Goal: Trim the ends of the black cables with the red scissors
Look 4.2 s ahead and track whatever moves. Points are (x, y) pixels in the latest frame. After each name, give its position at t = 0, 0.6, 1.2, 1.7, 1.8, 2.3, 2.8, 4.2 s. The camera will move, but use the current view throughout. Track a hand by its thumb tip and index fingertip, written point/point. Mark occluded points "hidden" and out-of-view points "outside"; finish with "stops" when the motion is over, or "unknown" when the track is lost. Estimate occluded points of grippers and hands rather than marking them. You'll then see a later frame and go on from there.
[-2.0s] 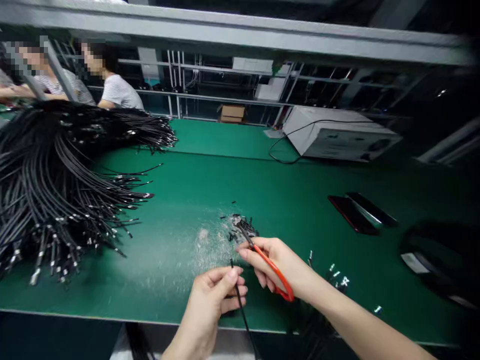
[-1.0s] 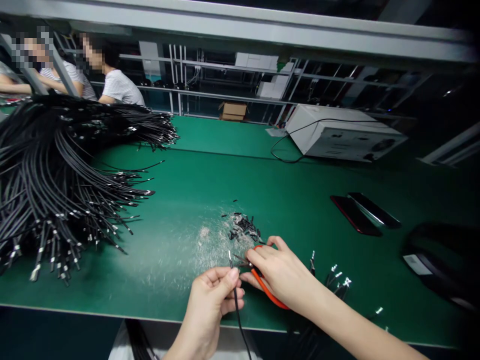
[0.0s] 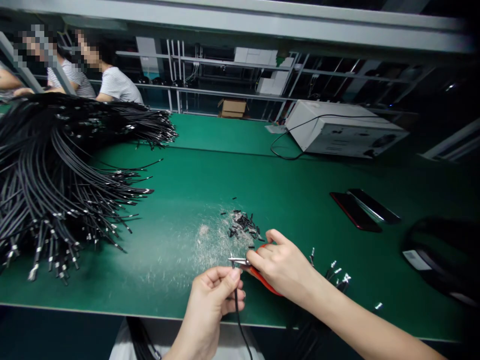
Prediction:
red-handled scissors: (259, 274) (259, 274) (266, 270) (269, 268) (268, 266) (274, 273) (263, 270) (267, 271)
right hand: (248, 259)/(257, 264) (248, 260)/(254, 264) (237, 261)/(237, 264) (240, 262)/(240, 264) (240, 262)/(241, 264) (248, 263)/(251, 260) (247, 262)/(254, 257) (248, 255)/(248, 255)

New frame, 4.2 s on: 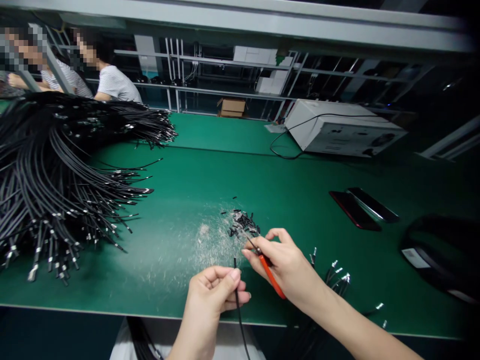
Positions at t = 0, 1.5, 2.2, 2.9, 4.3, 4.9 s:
red-handled scissors: (268, 270) (261, 275) (278, 273) (272, 273) (268, 266) (273, 274)
left hand: (241, 267)/(238, 275) (248, 272)/(241, 274) (247, 276)/(241, 277) (248, 274)/(236, 277) (245, 274)/(244, 276) (242, 271)/(240, 275)
right hand: (248, 254)/(249, 254) (241, 256)/(247, 268) (254, 256)/(254, 261) (241, 267)/(241, 269) (238, 254)/(238, 261) (250, 257)/(251, 258)

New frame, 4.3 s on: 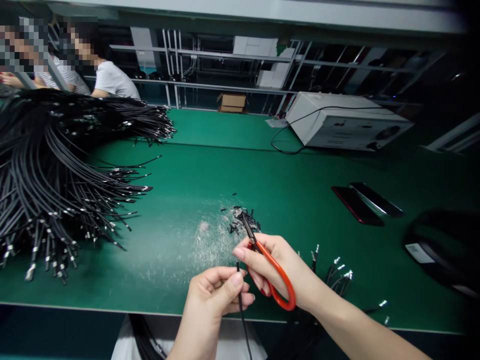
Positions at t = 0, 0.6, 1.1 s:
right hand: (237, 251)/(238, 259) (250, 255)/(251, 255) (258, 254)/(250, 253)

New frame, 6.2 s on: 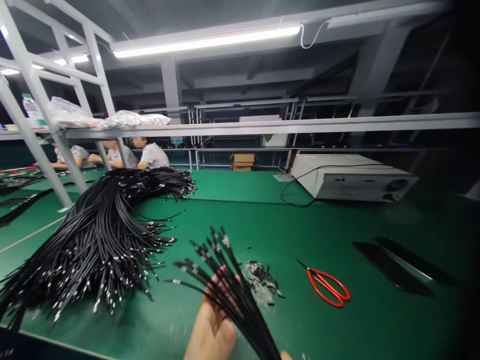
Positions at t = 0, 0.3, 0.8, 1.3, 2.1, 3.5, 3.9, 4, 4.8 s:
red-handled scissors: (324, 284) (324, 284) (324, 284) (324, 284) (324, 284) (306, 270) (327, 284) (317, 284) (256, 332)
small bundle of black cables: (240, 305) (193, 308) (183, 320) (196, 315) (205, 302) hidden (197, 317) (197, 317) (207, 312)
left hand: (218, 316)/(221, 281) (210, 293)/(219, 302) (208, 307)/(216, 320) (214, 302)/(224, 312) (229, 291)/(230, 308) unknown

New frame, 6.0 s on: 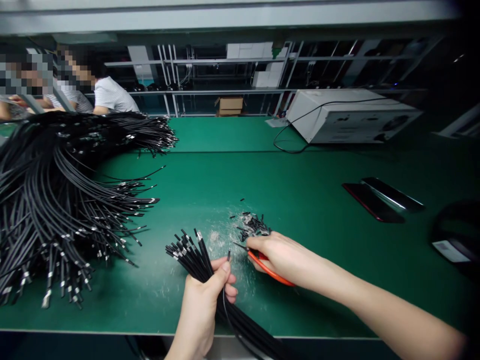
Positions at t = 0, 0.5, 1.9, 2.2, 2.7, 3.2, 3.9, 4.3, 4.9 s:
red-handled scissors: (261, 264) (256, 264) (257, 275) (233, 276) (248, 275) (250, 279) (254, 276) (256, 272) (263, 268)
small bundle of black cables: (201, 269) (194, 277) (206, 279) (207, 278) (198, 281) (200, 280) (203, 274) (203, 272) (203, 277)
left hand: (233, 262)/(229, 259) (226, 268)/(222, 268) (238, 261)/(236, 272) (236, 263)/(237, 264) (232, 262)/(230, 264) (235, 263)/(231, 268) stops
right hand: (251, 254)/(253, 259) (229, 254)/(232, 257) (234, 253)/(246, 262) (237, 254)/(239, 262) (232, 255)/(236, 264) (237, 255)/(242, 265) (242, 266)/(253, 258) (248, 258)/(254, 258) (248, 256)/(257, 256)

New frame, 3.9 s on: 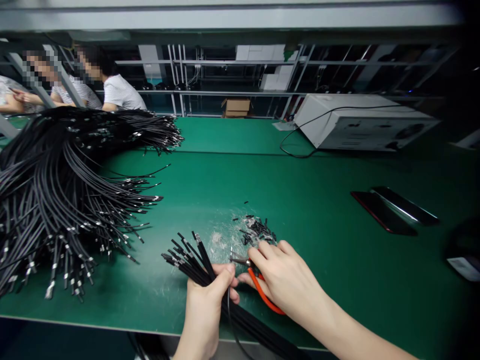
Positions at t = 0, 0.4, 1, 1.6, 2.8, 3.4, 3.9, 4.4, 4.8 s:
red-handled scissors: (257, 281) (259, 277) (267, 273) (267, 281) (259, 284) outside (333, 329) (322, 289) (267, 235)
small bundle of black cables: (204, 275) (204, 274) (203, 279) (199, 284) (199, 287) (220, 290) (206, 285) (220, 274) (221, 257)
single black cable: (229, 305) (229, 307) (231, 308) (226, 314) (229, 318) (246, 328) (303, 303) (366, 274) (366, 274)
left hand: (234, 263)/(233, 270) (238, 263)/(233, 270) (239, 266)/(235, 269) (236, 273)/(229, 272) (237, 276)/(231, 274) (249, 279)/(251, 281) (227, 272)/(223, 258) (248, 263)/(239, 261) (246, 243)/(238, 240)
right hand: (244, 270)/(255, 262) (250, 261)/(257, 262) (250, 259)/(259, 260) (238, 262)/(240, 268) (260, 261)/(255, 264) (298, 339)/(298, 333) unknown

